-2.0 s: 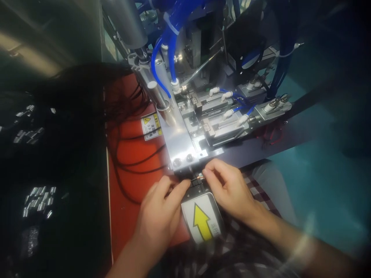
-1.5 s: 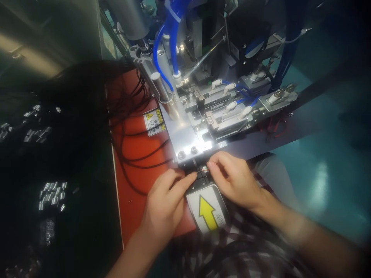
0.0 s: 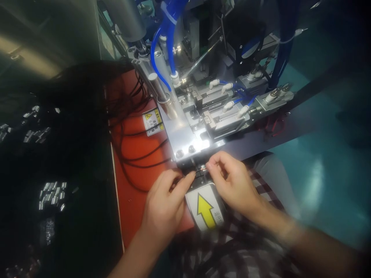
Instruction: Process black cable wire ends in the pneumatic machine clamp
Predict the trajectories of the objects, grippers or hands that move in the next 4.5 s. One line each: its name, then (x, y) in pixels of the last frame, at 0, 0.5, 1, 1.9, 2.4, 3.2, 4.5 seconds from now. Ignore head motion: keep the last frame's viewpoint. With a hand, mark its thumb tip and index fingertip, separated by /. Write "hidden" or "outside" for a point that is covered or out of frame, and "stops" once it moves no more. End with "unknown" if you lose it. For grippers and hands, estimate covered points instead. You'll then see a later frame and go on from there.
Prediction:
black cable with stripped wire ends: (139, 190) (141, 189) (142, 188) (140, 189) (141, 190) (137, 193) (119, 191)
left hand: (180, 183)/(194, 174) (179, 183)/(195, 174) (179, 184)/(196, 173) (179, 184)/(192, 174) (180, 184)/(193, 174) (181, 184)/(188, 177) (155, 195)/(161, 191)

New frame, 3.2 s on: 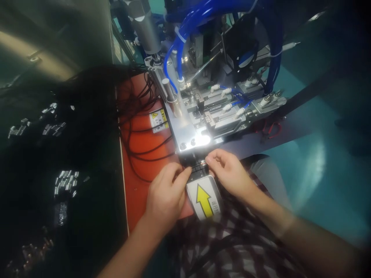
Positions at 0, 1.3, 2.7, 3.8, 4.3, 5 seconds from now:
black cable with stripped wire ends: (144, 181) (129, 176) (128, 187) (136, 184) (141, 181) (140, 179)
left hand: (182, 175)/(189, 169) (159, 183)/(164, 181) (152, 195)/(163, 184) (153, 194)/(161, 183) (154, 194)/(165, 177) (152, 195)/(163, 181)
right hand: (205, 158)/(209, 166) (204, 160)/(212, 168) (205, 159)/(215, 169) (215, 164)/(214, 162) (212, 161)/(212, 164) (213, 159)/(210, 165)

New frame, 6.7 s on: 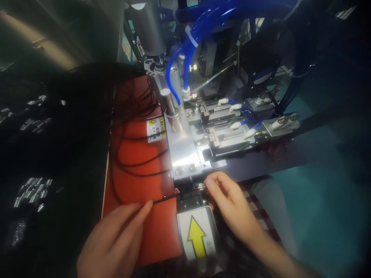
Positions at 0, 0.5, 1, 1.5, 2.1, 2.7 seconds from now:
black cable with stripped wire ends: (121, 202) (113, 207) (112, 208) (112, 184) (110, 179) (105, 178)
left hand: (135, 220)/(148, 208) (136, 221)/(147, 209) (136, 225)/(148, 209) (137, 209)/(148, 184) (125, 203)/(151, 181) (120, 202)/(151, 183)
right hand: (206, 178)/(208, 191) (212, 202)/(201, 193) (239, 219)/(228, 201) (239, 257)/(233, 255) outside outside

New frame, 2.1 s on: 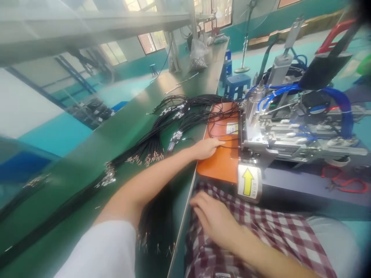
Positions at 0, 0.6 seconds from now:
right hand: (198, 207)/(189, 206) (196, 196)/(197, 197)

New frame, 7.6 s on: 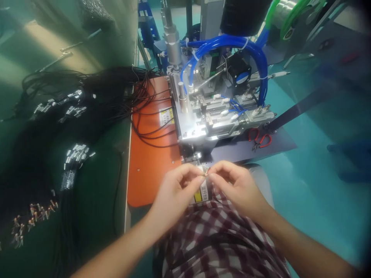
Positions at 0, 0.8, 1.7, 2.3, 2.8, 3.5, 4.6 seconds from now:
black cable with stripped wire ends: (206, 175) (201, 172) (203, 173) (203, 177) (208, 177) (213, 193) (210, 188)
left hand: (206, 179)/(205, 182) (201, 172)/(195, 179) (201, 173)/(200, 181) (201, 173)/(204, 186) (206, 181)/(207, 186) (213, 191)/(210, 198) (212, 189)/(203, 190)
right hand: (209, 173)/(209, 180) (207, 170)/(208, 177) (204, 167)/(207, 176) (207, 170)/(210, 177) (213, 174)/(211, 175) (214, 193)/(215, 200) (208, 189)/(208, 191)

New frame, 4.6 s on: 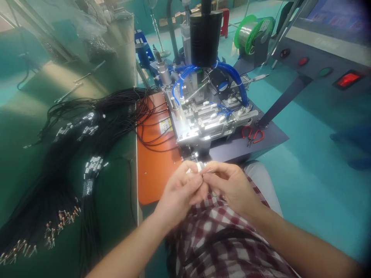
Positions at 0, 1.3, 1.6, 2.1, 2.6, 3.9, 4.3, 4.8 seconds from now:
black cable with stripped wire ends: (202, 175) (196, 162) (196, 163) (198, 167) (198, 166) (202, 170) (203, 175) (205, 181)
left hand: (203, 174)/(198, 177) (195, 165)/(201, 167) (197, 166)/(201, 173) (197, 167)/(200, 171) (198, 167)/(201, 166) (202, 172)/(199, 177) (204, 175)/(201, 180) (207, 184)/(201, 187)
right hand: (200, 175)/(201, 178) (202, 159)/(201, 162) (203, 163)/(197, 159) (204, 171)/(201, 171) (201, 166)/(204, 173) (207, 164)/(206, 167) (203, 171)/(206, 175) (200, 176)/(203, 180)

